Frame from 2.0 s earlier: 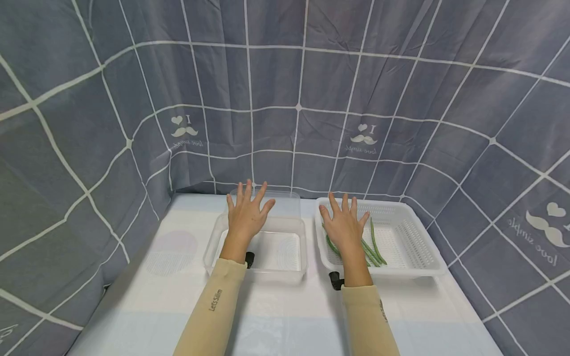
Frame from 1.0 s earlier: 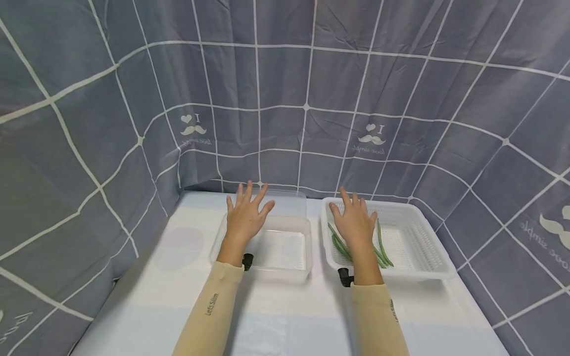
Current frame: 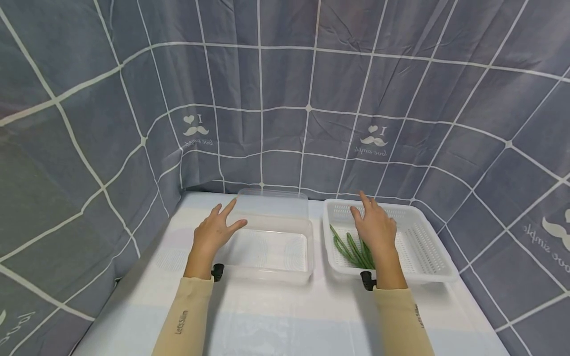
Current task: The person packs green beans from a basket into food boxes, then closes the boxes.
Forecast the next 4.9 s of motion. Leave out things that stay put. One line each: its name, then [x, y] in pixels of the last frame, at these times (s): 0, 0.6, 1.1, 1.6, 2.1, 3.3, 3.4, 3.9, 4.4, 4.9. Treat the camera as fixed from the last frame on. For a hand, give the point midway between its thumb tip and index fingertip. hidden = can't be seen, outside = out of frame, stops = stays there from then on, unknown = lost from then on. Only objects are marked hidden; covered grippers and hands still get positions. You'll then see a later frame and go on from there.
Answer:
green bean: [383, 247] [383, 247] [383, 247] [383, 247] [383, 247] [382, 244] [382, 245] [381, 245] [383, 239] [372, 223]
left hand: [237, 209] [228, 216] [227, 225] stops
right hand: [355, 199] [365, 206] [368, 208] [378, 214] [385, 220] [380, 233] [378, 233] [376, 236] [378, 225] [368, 206]

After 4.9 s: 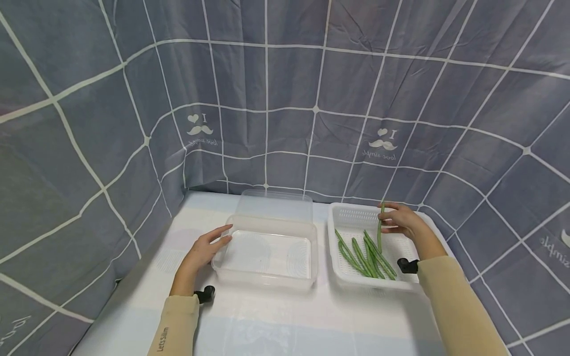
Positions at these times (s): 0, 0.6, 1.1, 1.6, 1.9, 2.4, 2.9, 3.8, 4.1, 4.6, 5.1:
green bean: [379, 229] [352, 218] [331, 220] [305, 227] [292, 235] [280, 244] [279, 255] [271, 259] stops
right hand: [375, 211] [348, 197] [325, 200] [297, 209] [282, 218] [267, 230] [265, 244] [264, 250] [266, 239] [285, 217] [309, 207]

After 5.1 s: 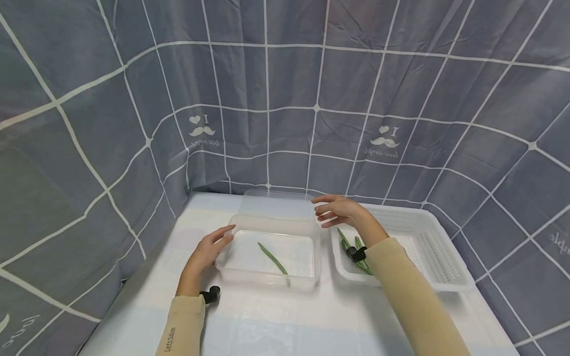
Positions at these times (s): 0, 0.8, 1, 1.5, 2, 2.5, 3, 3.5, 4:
right hand: [311, 206] [351, 208] [360, 213] [376, 224] [381, 236] [381, 243] [374, 247] [370, 245] [369, 242]

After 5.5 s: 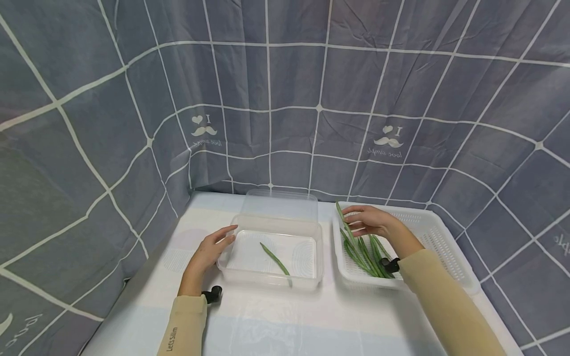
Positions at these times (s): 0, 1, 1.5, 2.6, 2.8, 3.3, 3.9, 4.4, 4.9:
green bean: [346, 226] [303, 229] [287, 238] [279, 253] [279, 255] [281, 257] [275, 263] stops
right hand: [340, 218] [295, 222] [279, 232] [270, 248] [271, 251] [272, 254] [269, 248] [278, 228] [309, 214]

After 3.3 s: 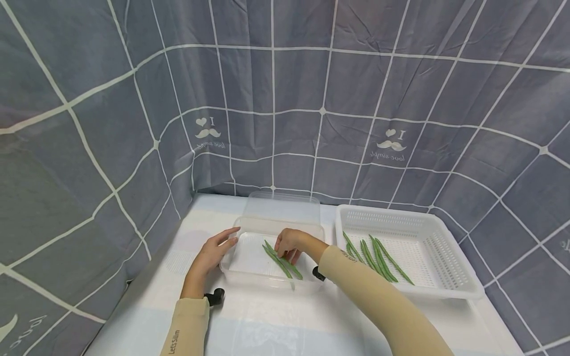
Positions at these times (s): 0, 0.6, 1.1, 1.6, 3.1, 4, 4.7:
right hand: [274, 256] [272, 250] [280, 230] [312, 217] [374, 228] [388, 243] [382, 251]

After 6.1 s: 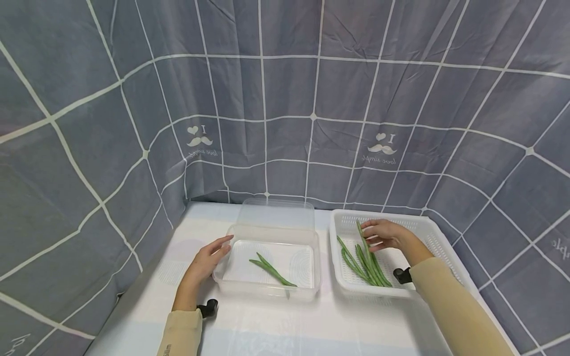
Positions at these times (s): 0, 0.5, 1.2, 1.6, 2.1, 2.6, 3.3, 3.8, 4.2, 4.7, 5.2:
green bean: [367, 246] [348, 237] [307, 236] [290, 242] [282, 252] [279, 261] [277, 266] stops
right hand: [358, 233] [340, 222] [298, 220] [280, 227] [268, 239] [265, 250] [265, 259] [265, 260] [267, 251] [280, 229] [306, 215]

